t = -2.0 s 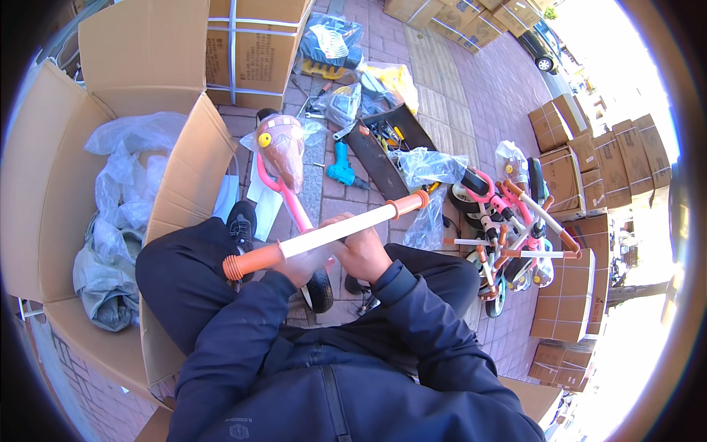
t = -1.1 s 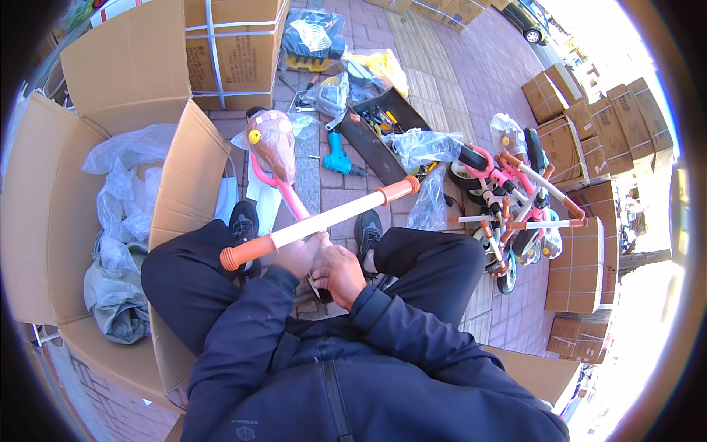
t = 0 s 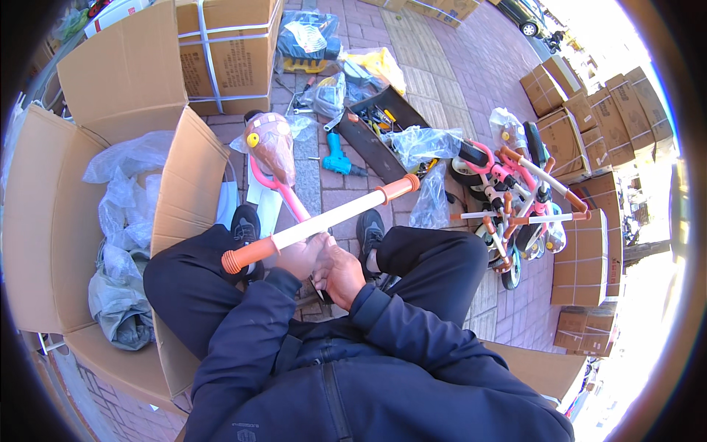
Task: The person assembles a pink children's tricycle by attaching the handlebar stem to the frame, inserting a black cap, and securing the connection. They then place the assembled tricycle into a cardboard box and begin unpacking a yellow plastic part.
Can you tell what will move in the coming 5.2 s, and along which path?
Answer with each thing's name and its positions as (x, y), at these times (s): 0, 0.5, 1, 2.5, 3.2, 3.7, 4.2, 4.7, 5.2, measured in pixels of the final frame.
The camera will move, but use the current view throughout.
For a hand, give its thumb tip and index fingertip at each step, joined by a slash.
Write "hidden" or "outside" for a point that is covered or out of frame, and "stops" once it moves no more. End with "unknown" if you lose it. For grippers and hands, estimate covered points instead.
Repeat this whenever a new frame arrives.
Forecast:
left hand: (325, 235)/(322, 229) (325, 234)/(322, 228) (325, 234)/(322, 229) (326, 233)/(322, 226) (323, 232)/(323, 228) (324, 231)/(324, 225) (323, 232)/(324, 225) (324, 231)/(323, 226) (308, 241)/(330, 248)
right hand: (341, 236)/(318, 254) (335, 240)/(318, 258) (338, 240)/(317, 257) (339, 237)/(320, 259) (334, 236)/(324, 255) (329, 239)/(330, 253) (325, 243)/(336, 253) (338, 242)/(343, 250) (319, 234)/(345, 211)

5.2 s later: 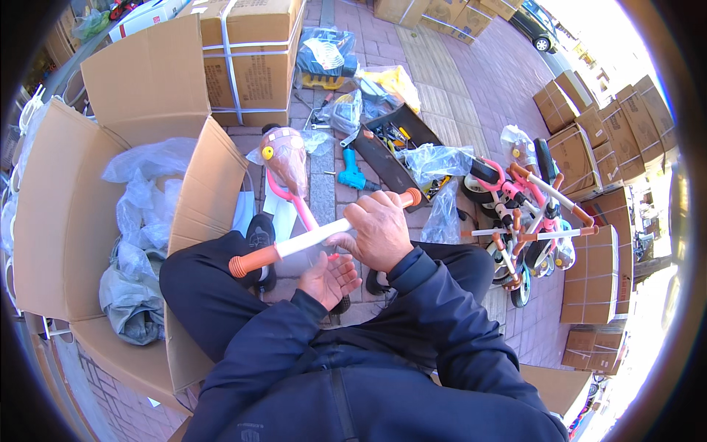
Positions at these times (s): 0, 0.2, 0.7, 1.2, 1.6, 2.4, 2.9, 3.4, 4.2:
pink children's bike with white handlebar: (312, 224) (312, 224) (308, 224) (309, 228) (311, 226) (312, 224) (311, 225) (325, 209) (368, 162)
left hand: (320, 251)/(341, 259) (317, 251)/(334, 257) (322, 248)/(334, 258) (319, 254)/(333, 259) (325, 251)/(341, 260) (328, 261)/(333, 263) (320, 251)/(335, 257) (312, 245)/(316, 252) (256, 229)/(237, 220)
right hand: (330, 242)/(356, 222) (326, 241)/(355, 222) (317, 241)/(347, 227) (320, 246)/(350, 232) (321, 243)/(352, 232) (319, 240)/(349, 229) (319, 241)/(349, 230) (356, 200)/(382, 188) (436, 171)/(453, 163)

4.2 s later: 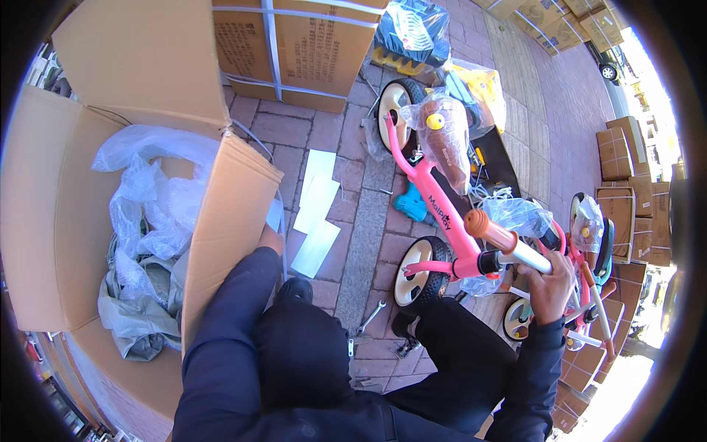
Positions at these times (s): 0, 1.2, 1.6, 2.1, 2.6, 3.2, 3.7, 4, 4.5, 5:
pink children's bike with white handlebar: (447, 219) (448, 217) (450, 218) (451, 222) (450, 222) (457, 222) (467, 242) (469, 274) (419, 253) (417, 244)
bunch of white paper sheets: (317, 208) (318, 208) (327, 216) (316, 216) (320, 258) (346, 261) (104, 202) (169, 251) stops
left hand: (282, 233)/(260, 217) (305, 196)/(301, 202) (329, 178)/(324, 183) (322, 200)/(307, 190) (322, 257)/(319, 250) (338, 265)/(336, 259) (101, 218)/(76, 213) (315, 259)/(314, 204) (361, 306)/(373, 291) (367, 326)/(378, 298)
right hand: (523, 269)/(542, 267) (523, 266)/(549, 274) (523, 268)/(548, 274) (519, 269)/(547, 277) (519, 267)/(545, 274) (511, 267)/(540, 269) (505, 251)/(529, 256) (479, 287)/(499, 277) (495, 252)/(513, 248) (497, 221)/(494, 220)

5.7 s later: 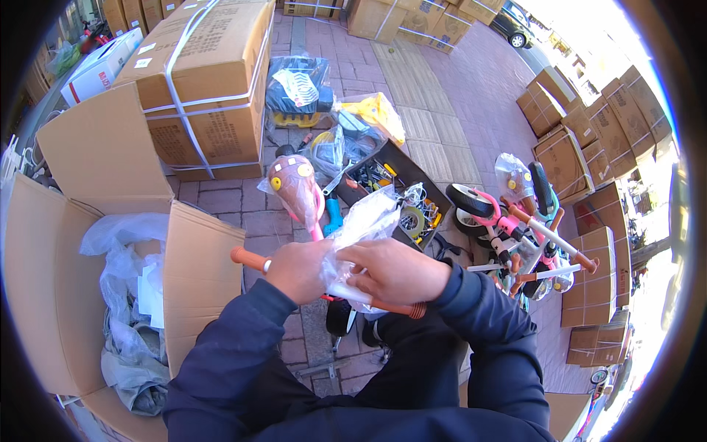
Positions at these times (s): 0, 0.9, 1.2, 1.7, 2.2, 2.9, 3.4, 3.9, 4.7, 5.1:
pink children's bike with white handlebar: (320, 245) (334, 260) (324, 256) (326, 255) (321, 254) (340, 252) (403, 325) (211, 204) (160, 205) (160, 205)
large open cardboard box: (124, 282) (124, 282) (124, 282) (124, 282) (124, 282) (124, 282) (124, 282) (124, 282) (111, 256) (105, 276)
crumpled clear plastic wrapping: (362, 230) (143, 296) stops
grey-green woven sack: (135, 370) (151, 356) (142, 307) (125, 318) (141, 367) stops
left hand: (334, 269)/(333, 248) (154, 377)/(143, 392) (170, 282)/(173, 277) (111, 323)/(111, 322) (126, 316)/(99, 302) (176, 352)/(165, 332) (333, 331)/(374, 281) (186, 224)/(207, 217) (187, 319)/(177, 309) (189, 324)/(179, 310)
right hand: (353, 285)/(344, 261) (396, 261)/(408, 250) (390, 258)/(402, 251) (395, 255)/(407, 248) (384, 251)/(396, 247) (441, 189)/(446, 193) unknown

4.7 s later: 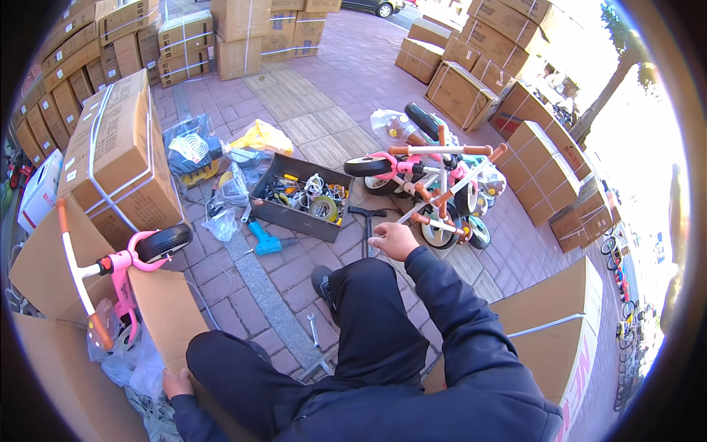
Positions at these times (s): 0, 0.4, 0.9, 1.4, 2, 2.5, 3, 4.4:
large open cardboard box: (105, 343) (106, 356) (119, 391) (131, 390) stops
single white paper slip: hidden hidden hidden hidden outside outside (279, 436) (178, 434)
left hand: (183, 371)/(173, 367) (186, 373)/(174, 366) (211, 424)/(209, 427) outside outside (278, 433)/(283, 434) (288, 424)/(288, 424) outside
right hand: (368, 238)/(374, 229) (451, 173)/(451, 175) (353, 225)/(350, 226) (325, 256)/(327, 254) (324, 252)/(329, 252) (350, 242)/(357, 239) (345, 263)/(349, 251) (282, 293)/(283, 283)

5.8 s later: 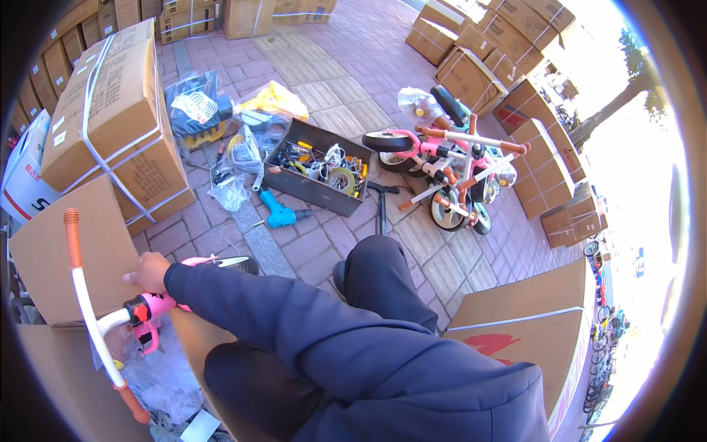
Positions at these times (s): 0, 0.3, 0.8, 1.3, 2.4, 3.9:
large open cardboard box: (122, 359) (125, 376) (141, 389) (149, 410) (216, 228) (568, 243)
left hand: (203, 441)/(205, 437) outside outside (274, 394)/(276, 378) (204, 358)/(210, 301) (227, 216)/(219, 222)
right hand: (126, 279)/(141, 274) (141, 268)/(159, 257) (194, 328)/(191, 325) (201, 353)/(191, 344) (621, 260)/(645, 195) (569, 251)/(570, 257)

